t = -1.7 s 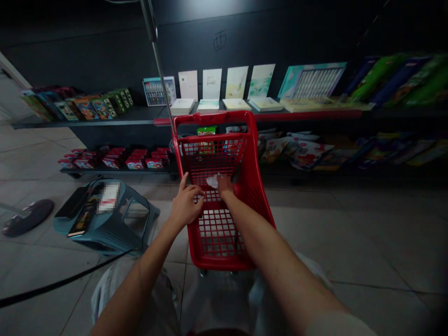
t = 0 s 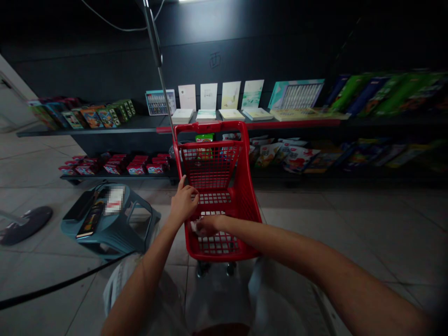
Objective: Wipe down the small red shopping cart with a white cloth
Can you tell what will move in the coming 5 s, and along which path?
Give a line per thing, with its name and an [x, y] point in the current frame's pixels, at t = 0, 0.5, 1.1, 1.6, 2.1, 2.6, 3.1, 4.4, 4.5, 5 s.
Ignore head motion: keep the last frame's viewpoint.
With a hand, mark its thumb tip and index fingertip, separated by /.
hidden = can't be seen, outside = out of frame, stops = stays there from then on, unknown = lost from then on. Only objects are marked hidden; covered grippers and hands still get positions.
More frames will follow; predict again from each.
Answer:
small red shopping cart: [216, 191] [216, 190] [217, 190] [215, 187] [213, 186] [212, 186] [213, 182] [239, 173] [242, 171] [246, 168]
white cloth: hidden hidden [195, 184] [195, 182] [212, 202] [232, 228] [216, 205] [218, 197] [217, 194] [257, 166]
left hand: [198, 195]/[200, 197] [194, 192]/[197, 194] [193, 188]/[197, 189] [192, 183]/[194, 181] [190, 186]/[191, 179] [182, 181]/[188, 179] [235, 249]/[225, 247] [191, 203]/[192, 209] [189, 198]/[191, 204] [181, 184]/[186, 186]

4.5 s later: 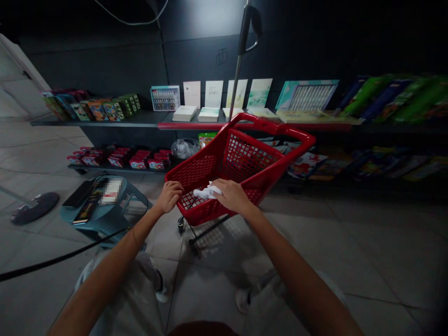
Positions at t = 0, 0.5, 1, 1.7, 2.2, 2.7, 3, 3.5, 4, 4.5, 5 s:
white cloth: [206, 192] [250, 168] [252, 165] [214, 180] [204, 183] [215, 178] [245, 163] [228, 173] [211, 178] [189, 185] [190, 187]
left hand: [180, 194]/[181, 201] [174, 180]/[179, 182] [194, 197]/[195, 196] [186, 201]/[188, 194] [185, 204]/[188, 194] [184, 206]/[188, 193] [182, 204]/[188, 193] [184, 205]/[188, 195] [184, 206]/[189, 195] [186, 207]/[190, 194] [189, 206]/[191, 196]
right hand: [213, 191]/[210, 188] [251, 172]/[248, 165] [259, 170]/[255, 162] [223, 185]/[217, 178] [211, 192]/[206, 183] [223, 189]/[216, 179] [252, 176]/[250, 166] [233, 184]/[234, 175] [216, 187]/[216, 182] [195, 194]/[195, 189] [194, 198]/[194, 194]

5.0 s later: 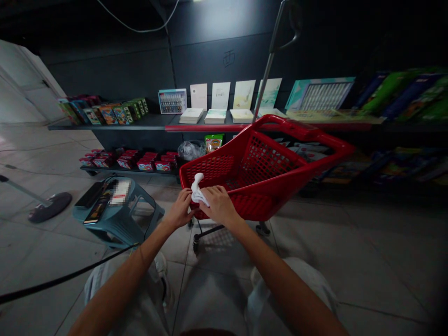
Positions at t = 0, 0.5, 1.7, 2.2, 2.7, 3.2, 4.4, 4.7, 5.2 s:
small red shopping cart: [252, 172] [250, 171] [249, 168] [246, 167] [246, 166] [244, 166] [246, 167] stops
white cloth: [198, 189] [256, 172] [266, 179] [250, 189] [224, 190] hidden [210, 200] [216, 196] [215, 202]
left hand: [196, 209]/[198, 198] [195, 205]/[196, 197] [198, 198]/[201, 192] [193, 196]/[199, 190] [190, 193]/[194, 186] [189, 190]/[193, 184] [192, 200]/[195, 187] [192, 196]/[193, 185] [193, 195]/[193, 186]
right hand: [202, 200]/[202, 196] [258, 185]/[257, 177] [255, 184]/[259, 181] [241, 189]/[241, 188] [212, 192]/[216, 188] unknown

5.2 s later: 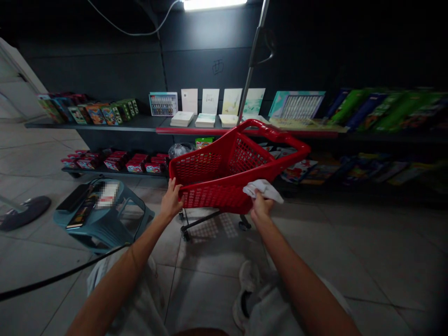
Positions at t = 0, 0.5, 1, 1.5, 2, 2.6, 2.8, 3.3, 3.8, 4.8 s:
white cloth: [205, 202] [204, 208] [206, 207] [271, 199] [213, 206] [212, 181] [204, 182] [199, 184] [201, 186] [254, 161]
left hand: [183, 196]/[184, 187] [188, 196]/[189, 192] [184, 195]/[187, 194] [192, 198]/[190, 189] [193, 201]/[192, 192] [191, 202]/[191, 193] [192, 203]/[192, 194] [200, 213]/[199, 193] [189, 204]/[194, 191] [173, 196]/[175, 189]

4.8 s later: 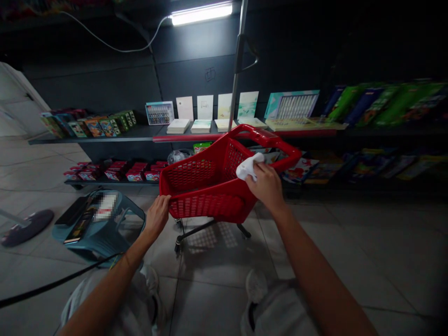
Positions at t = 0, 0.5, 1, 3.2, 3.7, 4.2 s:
small red shopping cart: [221, 179] [213, 181] [208, 181] [192, 182] hidden hidden
white cloth: [249, 167] [266, 160] [256, 160] [209, 186] [234, 163] [214, 165]
left hand: [170, 206]/[172, 198] [158, 197]/[160, 191] [159, 198]/[155, 181] [187, 220]/[166, 197] unknown
right hand: [250, 176]/[249, 166] [269, 167]/[269, 155] [257, 167]/[259, 157] [218, 196]/[211, 188] [243, 169]/[239, 162] [216, 172]/[216, 167]

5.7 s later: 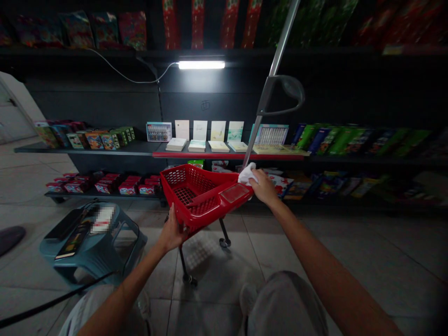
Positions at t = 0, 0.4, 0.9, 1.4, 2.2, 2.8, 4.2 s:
small red shopping cart: [203, 196] [203, 197] [190, 199] [190, 198] [189, 199] [187, 197] [199, 196]
white cloth: [247, 174] [243, 178] [227, 186] [259, 172] [221, 183] [219, 151] [177, 194]
left hand: [189, 226]/[175, 203] [189, 230]/[174, 210] [208, 201]/[203, 193] [182, 195]/[183, 190] [164, 189]/[170, 186] [184, 193]/[186, 192] [171, 192]/[169, 191]
right hand: [250, 179]/[246, 173] [246, 182]/[243, 176] [229, 192]/[225, 186] [266, 179]/[272, 167] [221, 185]/[221, 177] [218, 146]/[220, 135] [176, 207]/[177, 191]

